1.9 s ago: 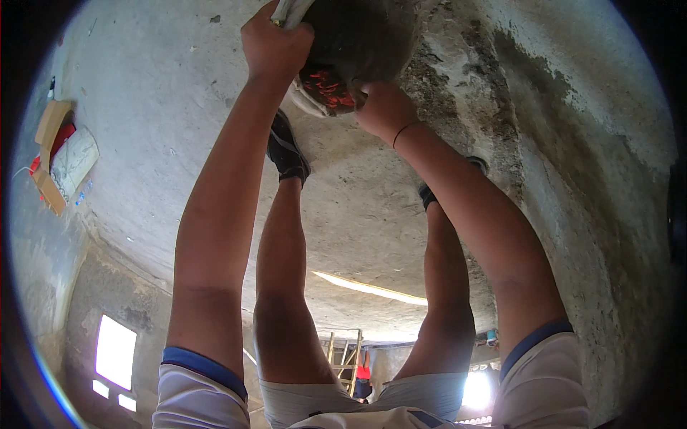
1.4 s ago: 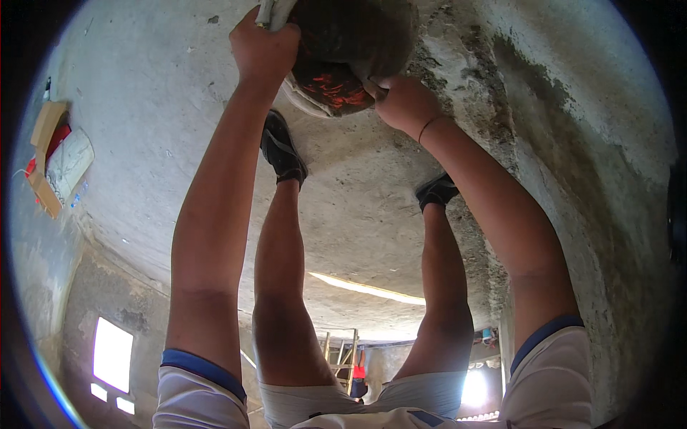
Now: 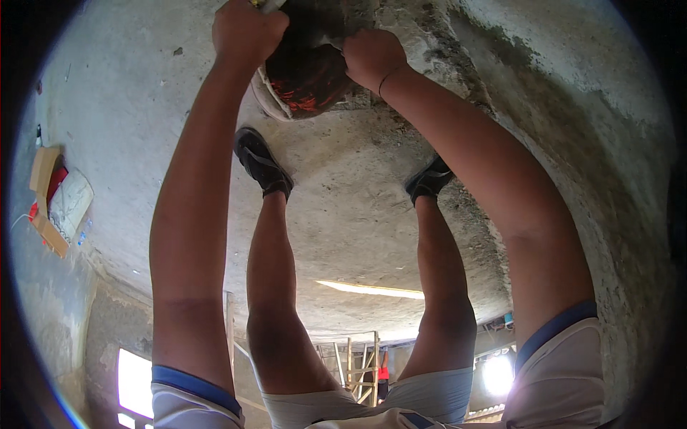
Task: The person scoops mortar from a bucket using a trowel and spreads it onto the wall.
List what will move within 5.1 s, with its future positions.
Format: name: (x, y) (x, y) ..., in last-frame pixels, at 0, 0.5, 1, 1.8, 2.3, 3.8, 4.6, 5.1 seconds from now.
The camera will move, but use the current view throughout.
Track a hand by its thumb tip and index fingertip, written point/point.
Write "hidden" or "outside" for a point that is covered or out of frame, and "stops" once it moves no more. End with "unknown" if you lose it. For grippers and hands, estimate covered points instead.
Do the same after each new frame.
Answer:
mortar-stained orange bucket: (312, 51) (295, 66) (315, 161) (359, 172) (354, 170) (345, 164) (313, 137) (295, 138)
pointed trowel with wooden handle: (324, 41) (297, 48) (389, 130) (484, 72) (475, 73) (463, 100) (433, 197) (387, 184)
left hand: (264, 15)/outside (222, 70)/(214, 53) (269, 214)/(261, 206) (309, 198)/(302, 178) (306, 197)/(299, 174) (300, 189)/(292, 170) (260, 178)/(249, 159) (253, 180)/(237, 159)
right hand: (349, 65)/(354, 56) (344, 81)/(348, 57) (407, 183)/(421, 157) (477, 109)/(472, 126) (468, 107)/(461, 122) (466, 136)/(455, 139) (459, 224)/(463, 207) (418, 220)/(410, 234)

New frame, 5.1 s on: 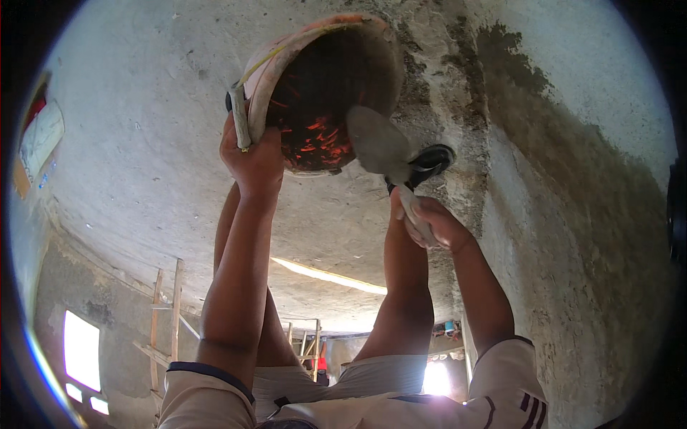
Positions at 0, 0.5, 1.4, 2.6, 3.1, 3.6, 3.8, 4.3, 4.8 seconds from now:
mortar-stained orange bucket: (324, 94) (299, 79) (316, 92) (324, 119) (343, 115) (332, 111) (335, 113) stops
pointed trowel with wooden handle: (392, 163) (399, 181) (383, 154) (482, 73) (503, 59) (498, 73) (502, 70) (499, 72) (498, 79)
left hand: (267, 126)/(256, 99) (245, 121)/(233, 96) (266, 127)/(253, 98) (283, 134)/(279, 112) (292, 133)/(285, 105) (286, 132)/(281, 111) (287, 132)/(283, 111) stops
right hand: (416, 203)/(404, 215) (418, 210)/(416, 222) (401, 193)/(403, 176) (473, 105)/(485, 96) (499, 84)/(492, 93) (487, 94)/(490, 105) (491, 94)/(489, 107) (485, 97)/(481, 108) (484, 107)/(480, 119)

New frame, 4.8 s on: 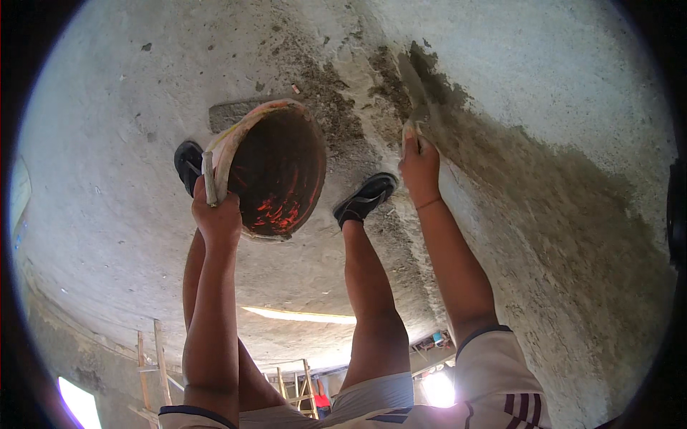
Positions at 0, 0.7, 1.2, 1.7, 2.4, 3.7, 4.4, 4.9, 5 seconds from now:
mortar-stained orange bucket: (269, 169) (263, 175) (234, 178) (209, 160) (176, 162) (224, 150) (216, 160) (221, 146) (227, 142)
pointed trowel with wooden handle: (415, 102) (422, 91) (335, 151) (212, 178) (196, 131) (245, 129) (236, 140) (246, 128) (251, 123)
rectangular plastering float: (248, 110) (248, 110) (248, 110) (248, 110) (248, 110) (428, 107) (432, 132) (421, 141) (434, 141)
left hand: (227, 195)/(221, 173) (225, 198)/(217, 175) (196, 212)/(187, 196) (170, 209)/(154, 194) (148, 218)/(139, 210) (184, 197)/(172, 179) (181, 202)/(168, 185) (184, 188)/(173, 167) (182, 185)/(171, 165)
right hand: (405, 133)/(404, 145) (417, 124)/(414, 131) (335, 163)/(341, 155) (250, 191)/(247, 177) (269, 141)/(273, 134) (419, 127)/(436, 132) (430, 150)/(445, 161) (399, 168)/(406, 166) (403, 164)/(410, 164)

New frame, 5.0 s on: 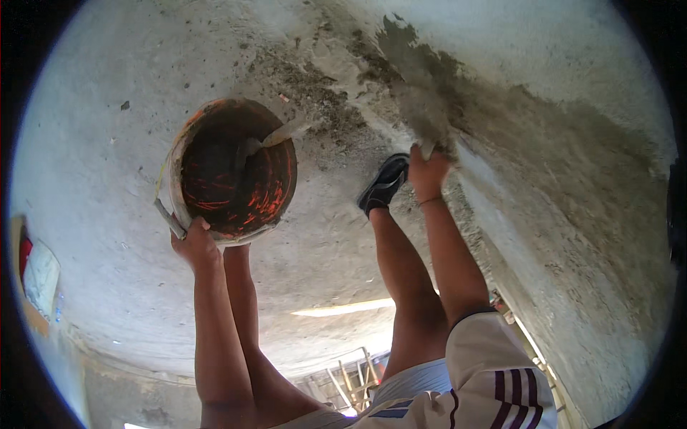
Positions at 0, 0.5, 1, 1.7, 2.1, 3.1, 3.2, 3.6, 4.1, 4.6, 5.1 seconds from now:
mortar-stained orange bucket: (232, 172) (231, 159) (248, 180) (232, 169) (245, 179) (236, 173) (240, 174) (243, 174) (243, 175) (240, 176) (234, 177)
pointed trowel with wooden handle: (249, 147) (253, 142) (266, 161) (252, 148) (264, 162) (256, 155) (258, 158) (260, 157) (261, 159) (256, 157) (254, 160)
rectangular plastering float: (427, 129) (429, 65) (349, 92) (365, 41) (403, 52) (419, 81) (408, 80) (430, 86) (439, 96) (343, 59) (383, 50)
left hand: (201, 225)/(186, 209) (192, 207)/(181, 185) (217, 222)/(201, 204) (202, 215)/(184, 196) (213, 217)/(198, 198) (201, 215)/(188, 197) (205, 213)/(192, 195) (206, 213)/(193, 194) (211, 214)/(197, 197) stops
right hand: (411, 145)/(418, 142) (399, 87)/(409, 90) (337, 120)/(350, 110) (351, 74)/(367, 70) (377, 64)/(395, 62) (384, 89)/(390, 98) (373, 93)/(380, 103) (393, 91)/(400, 97) (408, 102)/(411, 108) (329, 79)/(348, 82) (398, 67)/(415, 68)

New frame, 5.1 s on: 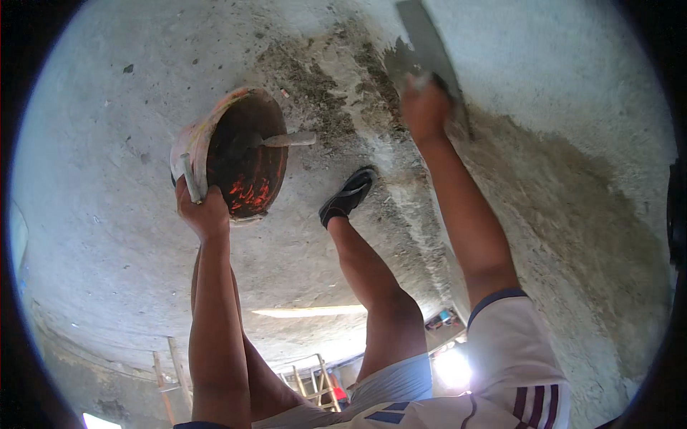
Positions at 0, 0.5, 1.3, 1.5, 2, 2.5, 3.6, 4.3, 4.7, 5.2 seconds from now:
rectangular plastering float: (436, 66) (418, 109) (423, 98) (454, 120) (442, 111) (404, 99) (419, 113) (423, 107) stops
left hand: (208, 188)/(196, 170) (201, 188)/(193, 171) (197, 183)/(189, 168) (192, 188)/(184, 171) (194, 182)/(181, 168) (192, 180)/(176, 167) stops
right hand: (409, 80)/(423, 83) (397, 120)/(411, 121) (410, 109)/(418, 117) (423, 123)/(428, 126) (419, 117)/(427, 120) (383, 106)/(396, 105) (405, 127)/(423, 122) stops

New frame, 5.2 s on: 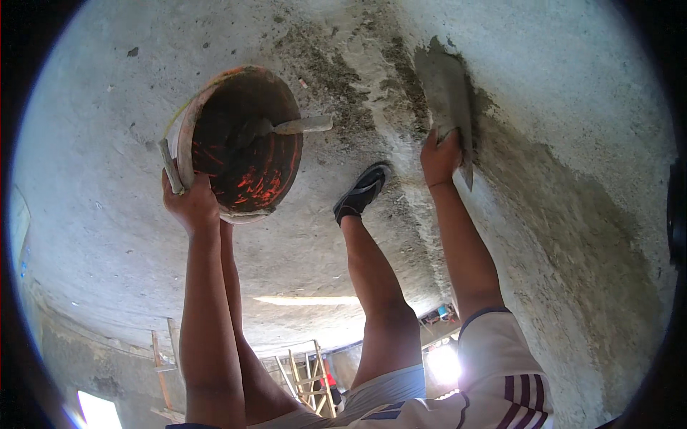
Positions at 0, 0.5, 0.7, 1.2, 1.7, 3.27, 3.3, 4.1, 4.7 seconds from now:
mortar-stained orange bucket: (238, 144) (239, 144) (246, 138) (247, 141) (241, 143) (251, 136) (253, 135) (94, 319) (102, 357)
pointed trowel with wooden handle: (263, 128) (262, 128) (271, 124) (270, 124) (264, 126) (273, 123) (274, 123) (91, 283) (98, 335)
rectangular plastering float: (452, 116) (461, 128) (450, 117) (451, 107) (451, 117) (483, 147) (497, 153) (613, 298) (574, 215)
left hand: (198, 172)/(187, 159) (200, 173)/(183, 158) (205, 170)/(187, 153) (203, 171)/(186, 155) (200, 174)/(189, 161) (215, 159)/(199, 147) (212, 161)/(196, 148) (110, 377)/(96, 356) (119, 398)/(112, 380)
right hand: (432, 127)/(443, 128) (431, 136)/(439, 140) (428, 129)/(438, 131) (431, 123)/(442, 123) (429, 130)/(436, 137) (461, 164)/(470, 164) (470, 171)/(479, 170) (572, 338)/(580, 317) (553, 225)/(560, 217)

